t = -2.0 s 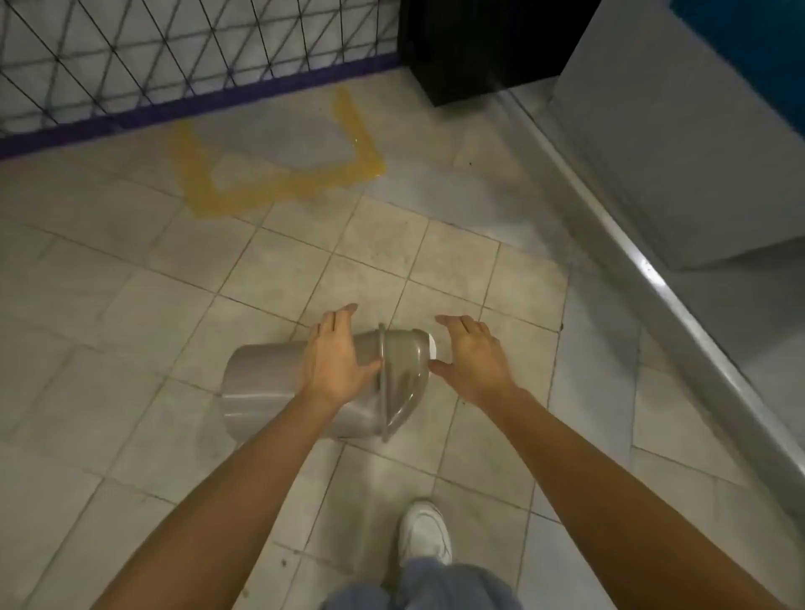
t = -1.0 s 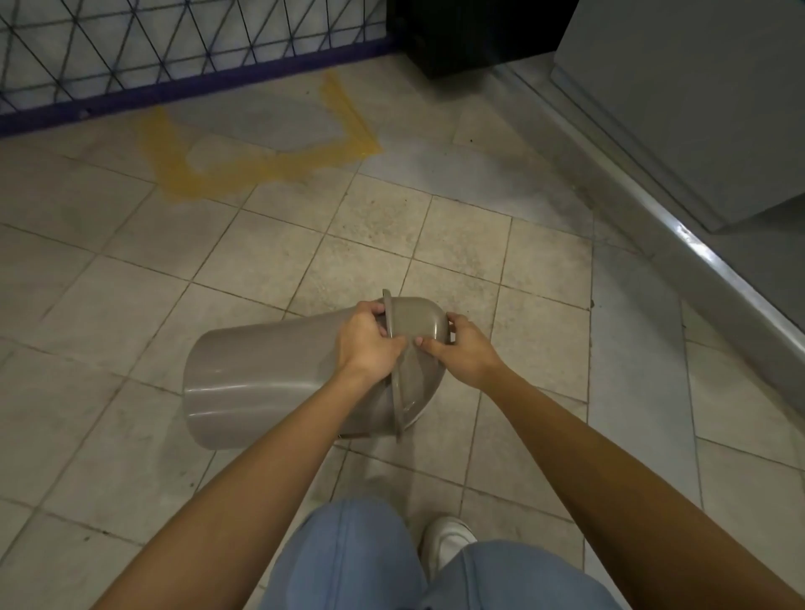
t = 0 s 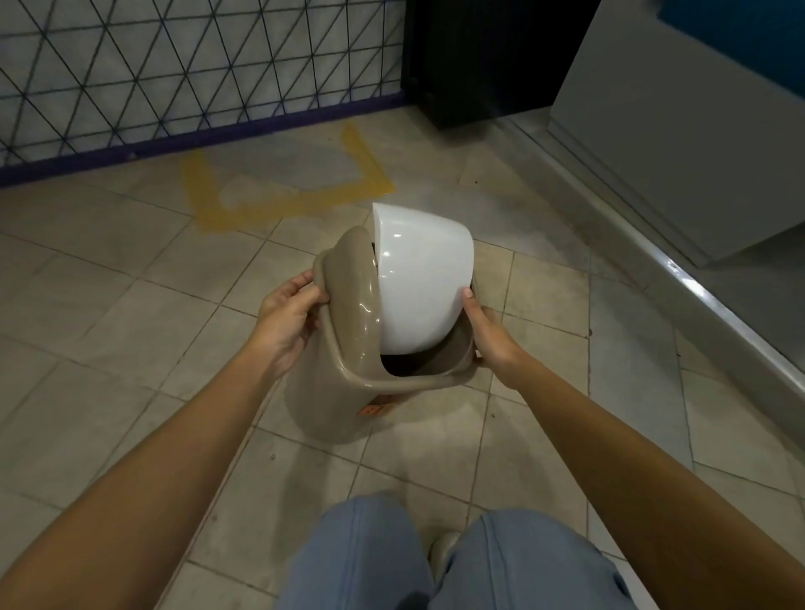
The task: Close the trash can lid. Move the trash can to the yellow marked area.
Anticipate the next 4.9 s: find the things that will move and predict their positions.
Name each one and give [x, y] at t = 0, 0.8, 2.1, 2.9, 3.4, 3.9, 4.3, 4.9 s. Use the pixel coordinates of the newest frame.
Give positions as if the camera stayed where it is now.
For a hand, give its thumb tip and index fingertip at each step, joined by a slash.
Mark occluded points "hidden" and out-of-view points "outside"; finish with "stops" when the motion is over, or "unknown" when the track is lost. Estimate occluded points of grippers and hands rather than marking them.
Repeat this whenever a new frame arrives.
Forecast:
beige trash can with white swing lid: [382, 322] [375, 322] [363, 311] [346, 237] [340, 214] [314, 183] [308, 170] [300, 150]
left hand: [325, 298]/[327, 273] [290, 312]/[302, 293] [348, 384]/[278, 275] [328, 294]/[286, 248] [321, 269]/[283, 227] [296, 235]/[264, 197] [291, 226]/[290, 215] [284, 201]/[284, 194]
right hand: [464, 281]/[466, 300] [436, 282]/[444, 289] [395, 380]/[425, 273] [381, 284]/[403, 214] [375, 260]/[396, 195] [350, 229]/[370, 170] [347, 213]/[350, 201] [334, 187]/[336, 177]

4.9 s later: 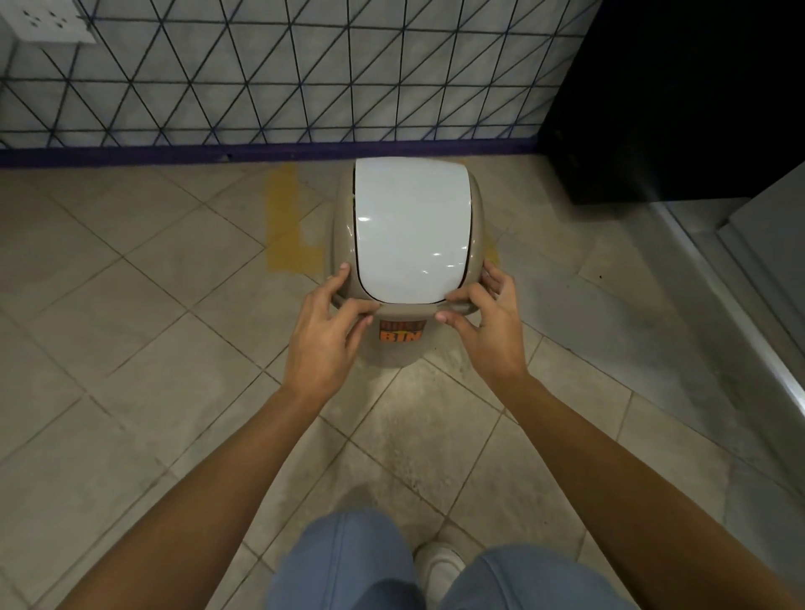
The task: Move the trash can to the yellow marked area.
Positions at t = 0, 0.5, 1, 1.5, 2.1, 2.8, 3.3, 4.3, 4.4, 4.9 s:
beige trash can with white swing lid: [407, 257] [403, 219] [403, 203] [405, 203] [395, 195] [395, 180] [391, 165] [379, 121] [379, 118] [379, 108]
left hand: [367, 320]/[370, 309] [367, 278]/[370, 269] [372, 261]/[369, 257] [380, 256]/[325, 218] [367, 238]/[321, 206] [381, 220]/[327, 168] [377, 207]/[324, 150] [357, 161]/[333, 110] [358, 157]/[338, 108] [364, 154]/[330, 100]
right hand: [438, 313]/[444, 300] [434, 272]/[438, 260] [434, 260]/[441, 246] [428, 262]/[465, 206] [422, 250]/[459, 199] [413, 237]/[459, 171] [411, 217]/[453, 155] [403, 172]/[437, 106] [402, 167]/[436, 99] [401, 161]/[436, 99]

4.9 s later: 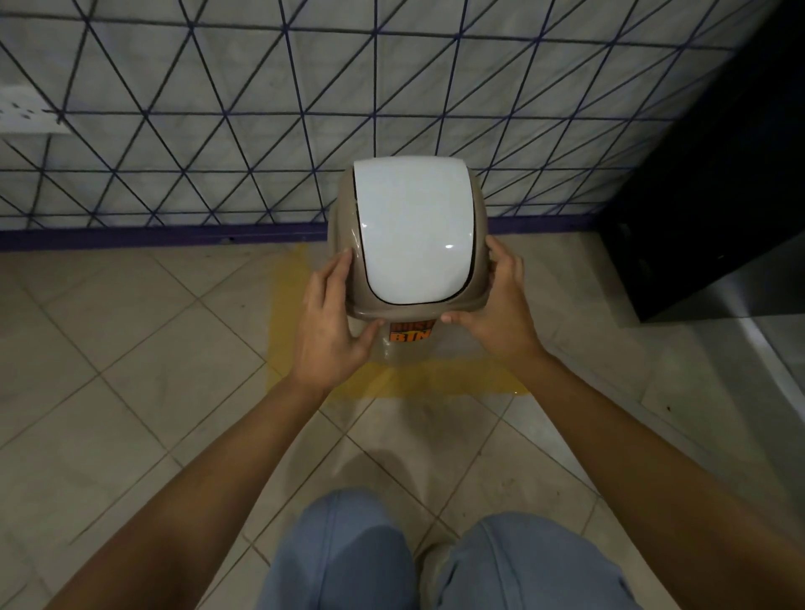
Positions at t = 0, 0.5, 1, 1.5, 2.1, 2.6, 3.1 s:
beige trash can with white swing lid: [409, 255] [410, 230] [409, 208] [408, 192] stops
left hand: [387, 318]/[345, 251] [389, 285]/[346, 222] [389, 256]/[349, 191] [384, 233]/[350, 169] [384, 229]/[355, 167] [392, 231]/[347, 180] [394, 231]/[355, 175]
right hand: [435, 320]/[485, 238] [434, 291]/[483, 217] [434, 259]/[477, 188] [436, 234]/[471, 168] [440, 229]/[473, 165] stops

